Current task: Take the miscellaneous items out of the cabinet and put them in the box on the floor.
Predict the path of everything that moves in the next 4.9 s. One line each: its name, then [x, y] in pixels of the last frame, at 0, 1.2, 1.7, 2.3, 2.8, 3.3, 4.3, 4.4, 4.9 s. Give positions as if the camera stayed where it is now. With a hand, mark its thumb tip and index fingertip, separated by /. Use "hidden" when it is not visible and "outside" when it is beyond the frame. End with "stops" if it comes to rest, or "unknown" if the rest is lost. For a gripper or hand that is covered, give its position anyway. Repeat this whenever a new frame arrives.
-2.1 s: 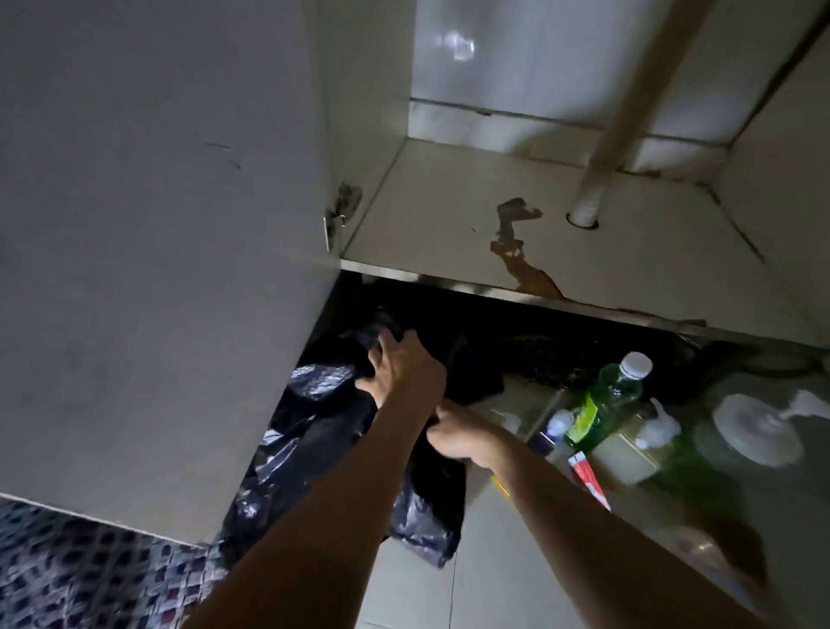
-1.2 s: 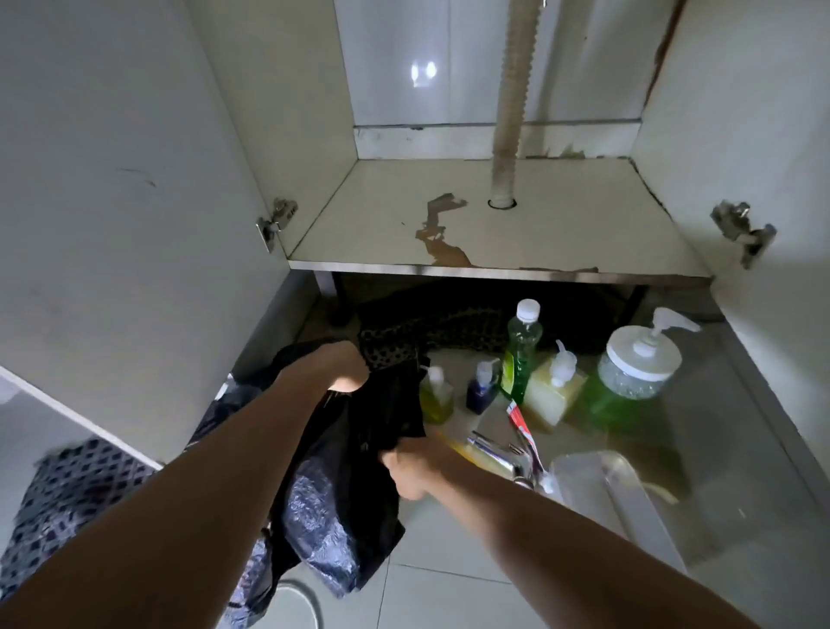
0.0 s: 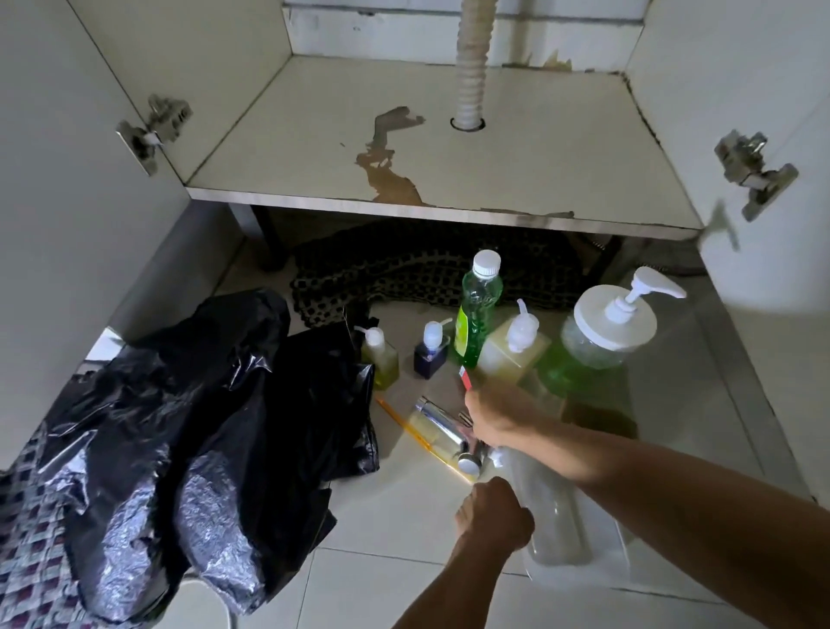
red and white toothpaste tube: [468, 386] [534, 579] [539, 615] stops
chrome sprayer head: [449, 433] [449, 433] [449, 433] [447, 393] [532, 522] [511, 542] stops
yellow brush: [424, 441] [424, 441] [424, 441] [424, 441] [424, 441] [424, 441] [500, 436] [542, 469] [524, 539]
clear plastic box: [560, 519] [532, 530] [545, 536] [544, 541] [548, 540] [544, 529] [547, 527] stops
left hand: [517, 513]/[507, 516] [487, 539]/[476, 555] [491, 544]/[485, 552] [494, 550]/[485, 559] [493, 538]/[487, 549] [500, 542]/[492, 553] [499, 544]/[492, 529] [498, 545]/[490, 519] [498, 535]/[492, 528]
right hand: [473, 419]/[483, 406] [554, 530]/[537, 530] [550, 436]/[542, 445] [462, 396]/[469, 392] [538, 527]/[567, 534] [507, 467]/[521, 471] [509, 447]/[522, 450] [538, 480]/[565, 477] [528, 549]/[540, 557]

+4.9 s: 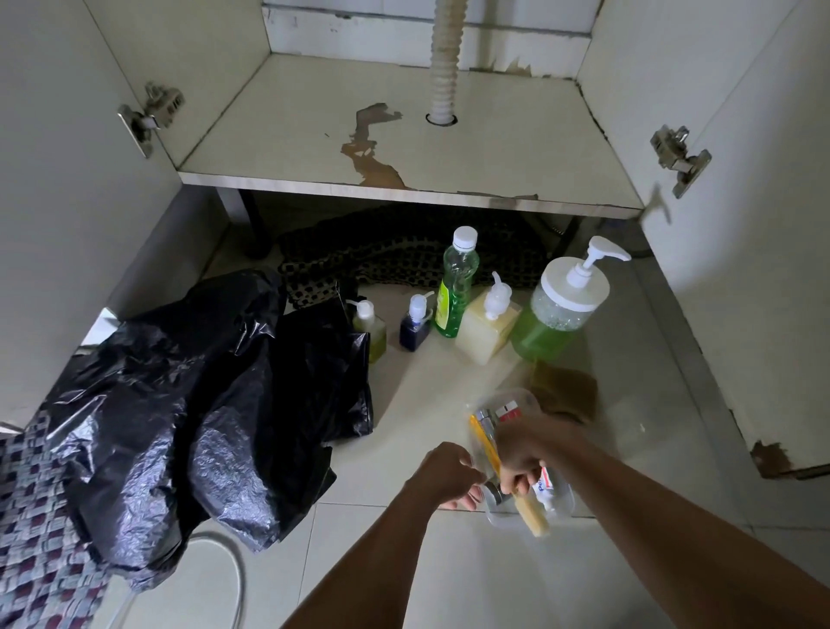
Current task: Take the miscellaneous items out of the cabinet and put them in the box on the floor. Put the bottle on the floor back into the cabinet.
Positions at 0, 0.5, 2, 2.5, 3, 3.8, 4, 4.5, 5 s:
chrome sprayer head: [494, 482] [494, 482] hidden hidden hidden outside outside outside hidden
clear plastic box: [521, 464] [519, 459] hidden outside outside hidden hidden hidden hidden
right hand: [510, 484]/[520, 485] [543, 442]/[560, 441] unknown

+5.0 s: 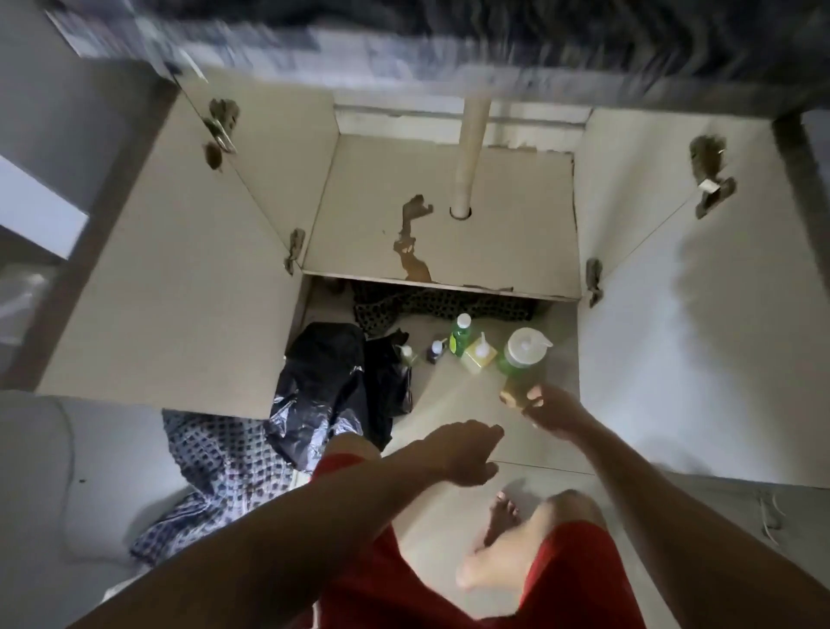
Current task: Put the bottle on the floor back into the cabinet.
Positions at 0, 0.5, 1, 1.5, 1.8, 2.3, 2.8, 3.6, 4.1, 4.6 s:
large pump bottle of green soap: [523, 353] [522, 358] [515, 357] [518, 354] [537, 320] [547, 257] [562, 214] [555, 229] stops
left hand: [494, 463]/[494, 431] [508, 359]/[512, 343] [516, 336]/[515, 329] [513, 341]/[522, 334] [523, 301]/[545, 283] [529, 255]/[545, 218] [546, 216]/[563, 179] [504, 264]/[513, 257] [454, 343]/[453, 317] [464, 343]/[466, 317]
right hand: [524, 412]/[525, 401] [531, 377]/[540, 350] [518, 371]/[518, 347] [519, 360]/[521, 344] [538, 318]/[554, 294] [542, 249]/[575, 219] [562, 199]/[585, 174] [539, 289]/[536, 285] [488, 366]/[504, 357] [471, 368]/[486, 339]

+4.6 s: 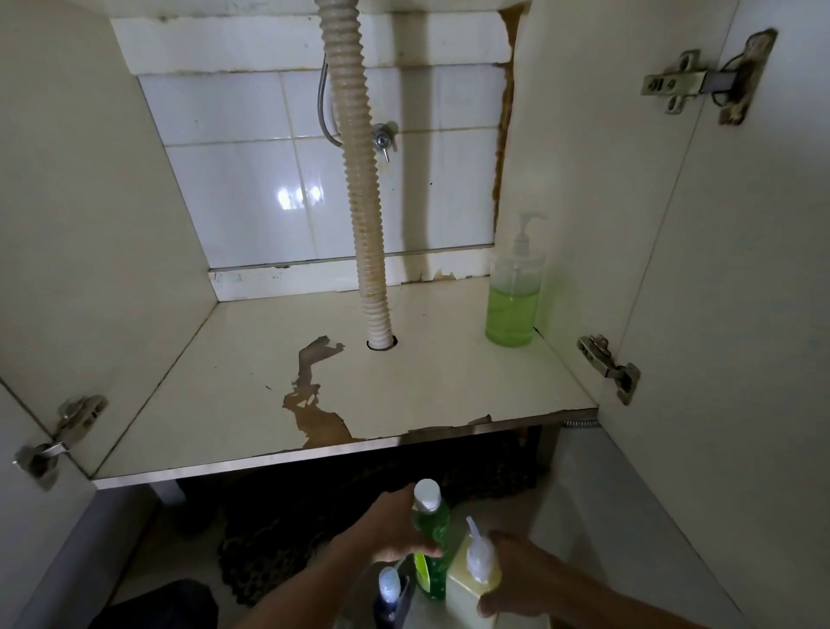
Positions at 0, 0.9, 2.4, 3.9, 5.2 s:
green dish soap bottle with white cap: [431, 539] [434, 357] [421, 299] stops
square cream pump bottle: [475, 580] [517, 354] [466, 315] stops
small blue pump bottle: [390, 600] hidden hidden [411, 588] [387, 343]
small yellow pump bottle: hidden hidden hidden outside [341, 348]
left hand: [441, 551]/[431, 494] [432, 330]/[415, 319] [447, 290]/[399, 290] [344, 616]/[343, 586] [343, 324]/[329, 307]
right hand: [472, 612]/[479, 533] [518, 356]/[524, 328] [499, 333]/[506, 307] [421, 551]/[415, 550] [386, 315]/[383, 307]

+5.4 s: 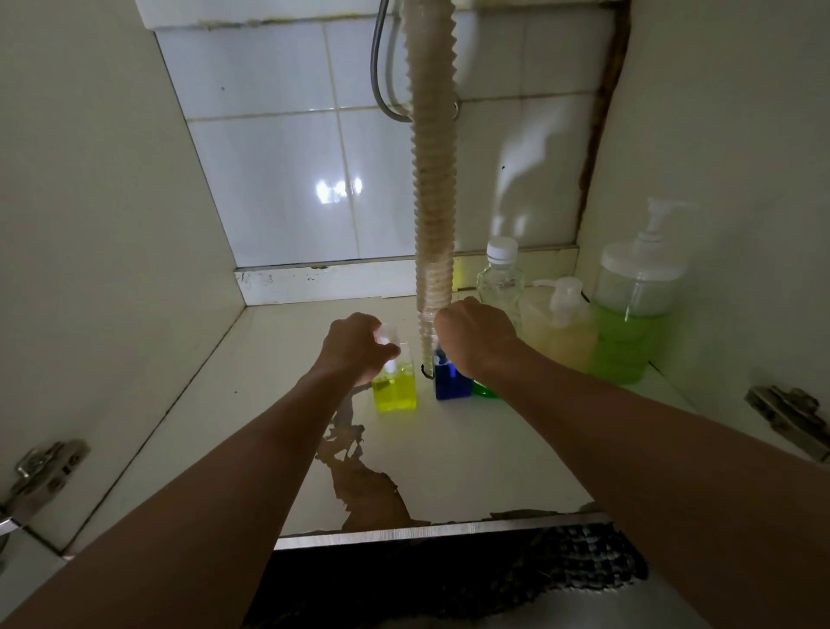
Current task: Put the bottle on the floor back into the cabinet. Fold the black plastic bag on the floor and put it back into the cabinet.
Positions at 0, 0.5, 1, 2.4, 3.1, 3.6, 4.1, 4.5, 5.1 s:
black plastic bag: outside outside outside outside outside outside outside outside [312, 544]
brown sponge: hidden hidden outside [651, 447] [658, 442] stops
left hand: [400, 345]/[379, 331] [487, 434]/[476, 413] [553, 582]/[497, 488] [547, 600]/[505, 488] outside outside outside unknown
right hand: [457, 333]/[451, 326] [587, 478]/[580, 478] outside [657, 445]/[637, 421] outside outside outside outside [490, 520]/[499, 537]

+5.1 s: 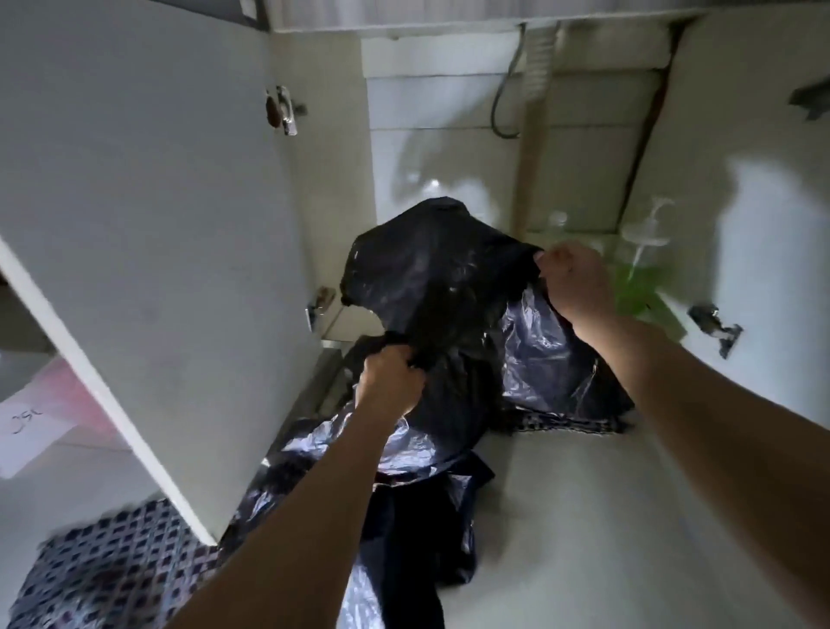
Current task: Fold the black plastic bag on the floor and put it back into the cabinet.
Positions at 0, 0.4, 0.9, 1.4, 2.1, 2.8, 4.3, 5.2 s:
black plastic bag: [460, 318] [537, 359] [554, 445] [592, 452] [573, 495] [590, 421] [607, 321] [604, 580]
left hand: [417, 371]/[418, 358] [504, 333]/[513, 317] [577, 420]/[566, 346] [536, 438]/[531, 418] [607, 449]/[617, 441] [495, 380]/[492, 370] [550, 247]/[549, 248] outside
right hand: [542, 249]/[542, 266] [664, 370]/[678, 333] [615, 380]/[630, 390] [654, 446]/[699, 457] [635, 468]/[595, 439] [703, 364]/[687, 359] [774, 267]/[777, 258] outside

